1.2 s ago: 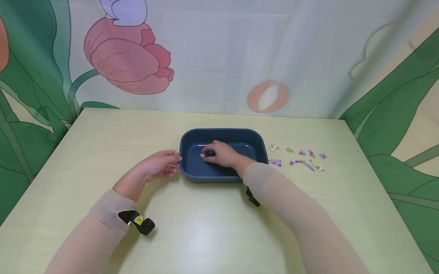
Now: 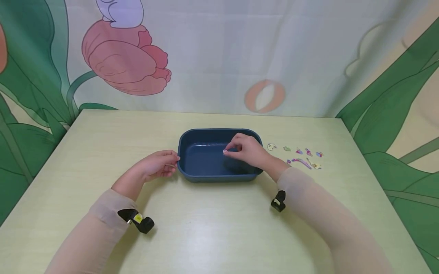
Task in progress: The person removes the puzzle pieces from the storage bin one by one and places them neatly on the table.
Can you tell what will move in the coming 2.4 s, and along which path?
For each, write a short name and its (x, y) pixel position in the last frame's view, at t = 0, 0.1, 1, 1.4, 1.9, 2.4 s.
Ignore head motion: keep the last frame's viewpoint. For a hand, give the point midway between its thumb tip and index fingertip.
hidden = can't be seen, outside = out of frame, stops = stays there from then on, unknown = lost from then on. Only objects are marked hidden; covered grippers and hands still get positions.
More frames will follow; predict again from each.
small pink puzzle piece: (225, 152) (230, 151) (276, 154) (295, 157) (312, 159) (324, 162)
right hand: (225, 152) (229, 152) (272, 154) (290, 156) (305, 157) (316, 160)

